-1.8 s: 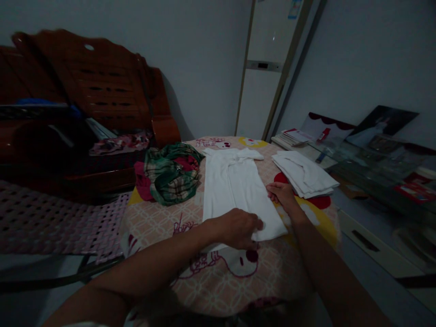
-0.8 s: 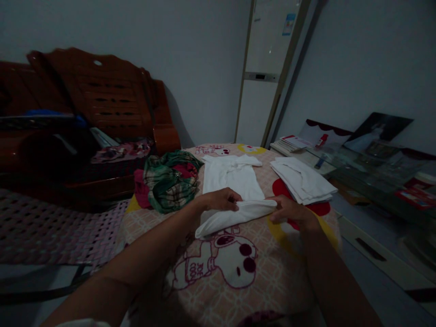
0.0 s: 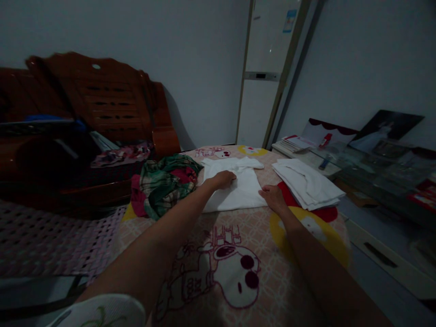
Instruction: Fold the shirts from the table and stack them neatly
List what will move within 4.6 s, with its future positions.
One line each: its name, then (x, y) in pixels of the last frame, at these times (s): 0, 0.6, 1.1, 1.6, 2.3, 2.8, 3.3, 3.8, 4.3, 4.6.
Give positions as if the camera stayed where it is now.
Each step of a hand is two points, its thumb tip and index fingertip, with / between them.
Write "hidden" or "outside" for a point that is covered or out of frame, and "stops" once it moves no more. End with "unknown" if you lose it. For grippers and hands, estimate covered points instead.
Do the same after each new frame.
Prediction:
white T-shirt: (233, 188) (233, 185) (232, 185) (235, 195) (241, 215) (244, 223) (245, 224) (245, 221) (241, 218) (240, 216)
left hand: (229, 183)/(232, 185) (220, 178)/(222, 171) (212, 187)/(205, 177) (211, 208)/(220, 194) (210, 167)/(211, 169) (217, 173)/(215, 172) (216, 169)/(216, 168) (216, 167)/(215, 164) (232, 186)/(235, 187) (231, 186)/(235, 188)
right hand: (259, 192)/(261, 197) (262, 192)/(261, 195) (258, 195)/(262, 196) (267, 213)/(259, 206) (269, 190)/(270, 196) (259, 169)/(258, 172) (254, 169)/(254, 169) (255, 170)/(253, 168) (252, 184)/(248, 184) (262, 180)/(260, 181)

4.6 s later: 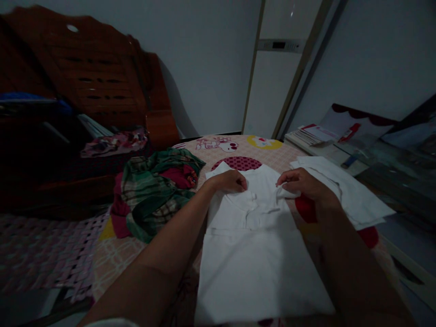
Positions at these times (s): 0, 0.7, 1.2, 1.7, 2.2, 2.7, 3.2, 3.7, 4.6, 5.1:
left hand: (240, 190)/(245, 192) (246, 182)/(246, 182) (204, 177)/(213, 175) (222, 167)/(225, 167) (209, 171)/(216, 168) (211, 166)/(217, 165) (213, 168)/(212, 165) (212, 168)/(213, 164) (213, 166)/(213, 164) (211, 165)/(213, 160)
right hand: (283, 188)/(278, 187) (248, 195)/(251, 197) (251, 196)/(245, 189) (252, 187)/(255, 184) (255, 198)/(249, 189) (249, 193)/(251, 192) (252, 195)/(252, 192) (263, 186)/(258, 184) (261, 183)/(263, 186) (261, 183)/(264, 183)

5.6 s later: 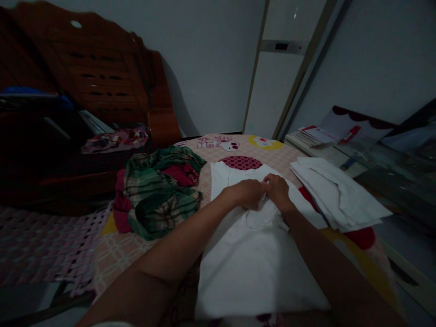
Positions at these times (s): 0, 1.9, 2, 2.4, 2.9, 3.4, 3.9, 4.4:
left hand: (254, 208)/(256, 207) (263, 207)/(264, 208) (263, 210)/(264, 210) (267, 208)/(264, 207) (263, 179)/(259, 185) (239, 175)/(237, 179) stops
right hand: (263, 182)/(263, 182) (293, 182)/(292, 182) unknown

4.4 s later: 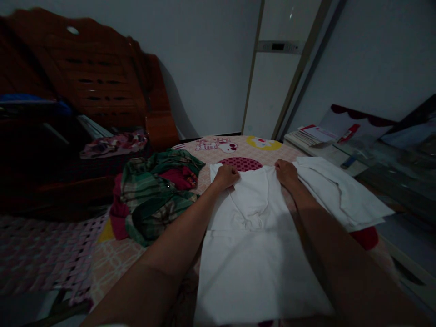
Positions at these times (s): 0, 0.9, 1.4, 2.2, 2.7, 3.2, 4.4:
left hand: (236, 178)/(237, 181) (236, 179)/(238, 179) (235, 179)/(238, 179) (233, 178)/(234, 177) (233, 178)/(234, 178) (236, 175)/(241, 171) (243, 173)/(246, 170)
right hand: (278, 168)/(275, 168) (274, 168)/(273, 168) (277, 170)/(271, 170) (253, 209)/(252, 204) (253, 207)/(251, 210) (245, 208)/(245, 206) (254, 193)/(246, 189)

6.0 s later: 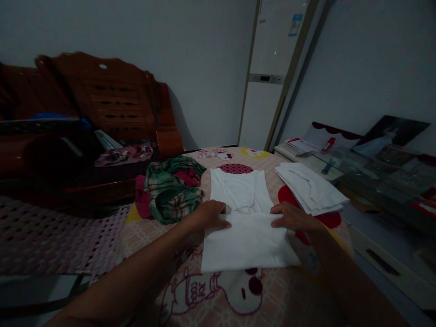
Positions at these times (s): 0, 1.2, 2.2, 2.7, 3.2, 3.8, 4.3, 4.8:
white T-shirt: (243, 218) (243, 196) (243, 197) (241, 196) (240, 197) stops
left hand: (228, 227)/(225, 216) (229, 172)/(230, 170) (229, 189)/(231, 180) (211, 199)/(211, 199) (213, 206)/(212, 197) (219, 214)/(221, 201) (218, 221)/(220, 209) (229, 207)/(232, 195)

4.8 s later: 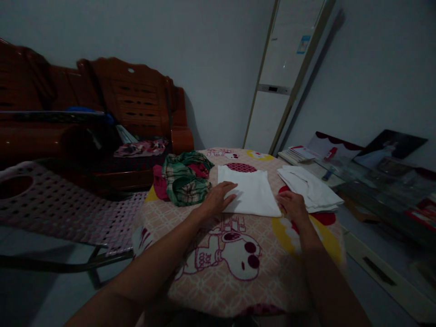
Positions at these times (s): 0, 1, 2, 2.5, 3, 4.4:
left hand: (234, 197)/(237, 187) (237, 195)/(238, 185) (224, 174)/(218, 171) (223, 173)/(222, 167) (227, 167)/(227, 161) (220, 192)/(220, 197)
right hand: (276, 198)/(276, 200) (256, 205)/(255, 198) (263, 177)/(263, 177) (263, 175)/(265, 173) (266, 171)/(267, 168) (281, 197)/(273, 199)

